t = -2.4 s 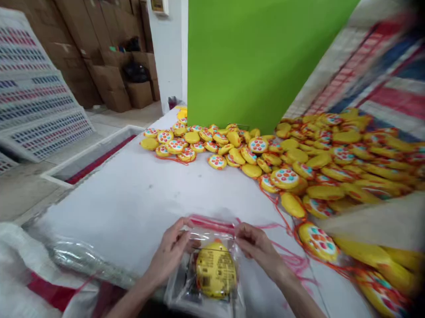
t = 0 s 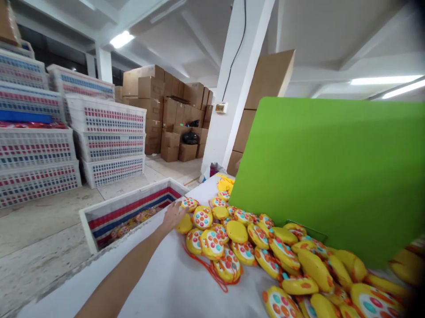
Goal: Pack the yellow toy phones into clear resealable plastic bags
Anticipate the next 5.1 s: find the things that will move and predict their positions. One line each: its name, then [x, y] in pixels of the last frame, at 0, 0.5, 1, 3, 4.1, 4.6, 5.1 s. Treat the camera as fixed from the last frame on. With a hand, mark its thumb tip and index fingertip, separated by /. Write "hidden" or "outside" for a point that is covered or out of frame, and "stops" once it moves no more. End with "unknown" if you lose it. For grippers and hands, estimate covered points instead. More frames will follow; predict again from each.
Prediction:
yellow toy phone: [184, 223] [184, 223] [212, 288] outside stops
left hand: [187, 208]/[183, 202] [200, 209]/[195, 204] [225, 237]/[216, 231] unknown

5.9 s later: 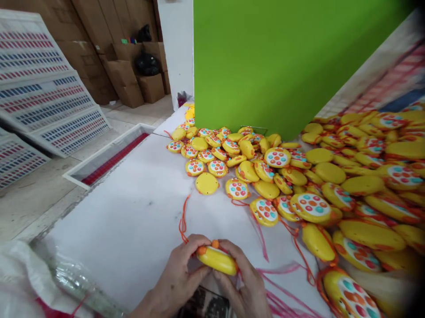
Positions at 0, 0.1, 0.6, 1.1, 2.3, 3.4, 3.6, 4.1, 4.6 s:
yellow toy phone: [217, 260] [217, 265] [219, 279] [225, 265] hidden outside outside outside outside
clear resealable plastic bag: [207, 301] [207, 301] [207, 301] [207, 301] [202, 296] [205, 306] [205, 305] [206, 307] [204, 311]
left hand: [209, 265]/[213, 250] [207, 273]/[214, 253] [206, 287]/[219, 270] [184, 218]/[184, 205] [216, 288]/[221, 284] [199, 265]/[199, 280] [200, 270]/[206, 278] [201, 275]/[209, 288] [196, 271]/[197, 280]
right hand: [217, 269]/[220, 246] [218, 274]/[219, 251] [217, 284]/[218, 268] [233, 259]/[229, 246] unknown

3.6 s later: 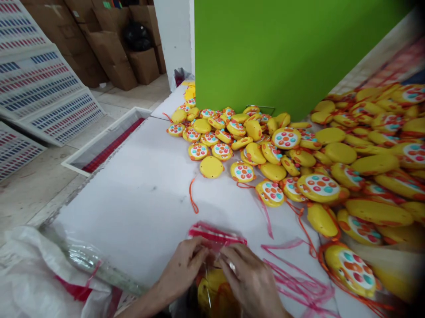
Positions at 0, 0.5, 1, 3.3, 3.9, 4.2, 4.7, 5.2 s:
yellow toy phone: [211, 167] [211, 167] [211, 167] [208, 172] [245, 239] [229, 266] [217, 243] [219, 259]
clear resealable plastic bag: hidden hidden hidden [206, 255] [206, 255] [206, 255] [209, 294] [197, 291]
left hand: [208, 249]/[215, 255] [210, 253]/[218, 264] [205, 250]/[206, 258] [216, 250]/[220, 251] [205, 261]/[210, 233] [209, 257]/[218, 244] [215, 271]/[218, 269] [198, 242]/[201, 249]
right hand: [223, 258]/[218, 260] [231, 248]/[227, 253] [304, 307]/outside [209, 178]/[211, 167] [256, 247]/[254, 223] [239, 277]/[231, 253] [227, 255]/[226, 230] [231, 265]/[225, 238]

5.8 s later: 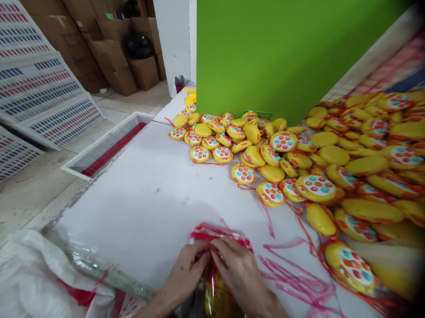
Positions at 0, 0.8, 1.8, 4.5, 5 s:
left hand: [211, 251]/[219, 259] [207, 250]/[206, 257] [201, 248]/[200, 252] unknown
right hand: [217, 250]/[211, 252] [320, 264]/[314, 259] [248, 261]/[248, 256] unknown

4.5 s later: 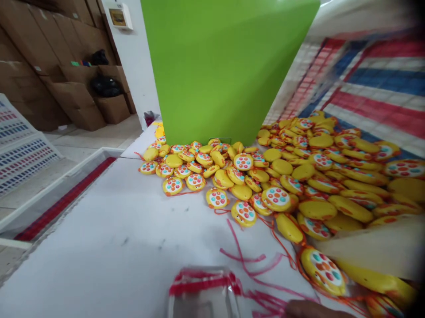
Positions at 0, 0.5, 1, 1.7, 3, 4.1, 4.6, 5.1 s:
yellow toy phone: [244, 213] [243, 214] [233, 233] [199, 282] [222, 287] [217, 286] [227, 306] outside
clear resealable plastic bag: [205, 296] [205, 296] [205, 296] [205, 296] [205, 296] outside outside outside

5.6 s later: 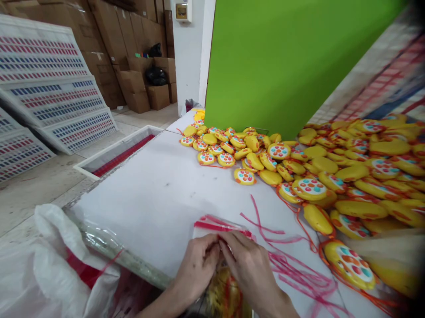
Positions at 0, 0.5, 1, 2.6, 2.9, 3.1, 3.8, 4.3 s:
yellow toy phone: [244, 177] [244, 177] [244, 177] [239, 175] [232, 204] [236, 230] [245, 259] [230, 238]
clear resealable plastic bag: hidden hidden hidden [222, 237] [222, 237] [222, 237] [222, 271] [225, 275]
left hand: [221, 244]/[229, 252] [213, 239]/[215, 247] [214, 240]/[213, 244] unknown
right hand: [225, 241]/[219, 244] [316, 264]/[318, 268] [265, 263]/[260, 260] [245, 181]/[237, 168] [238, 209]/[231, 191] [240, 237]/[236, 218] [255, 262]/[246, 237] [241, 243]/[233, 225]

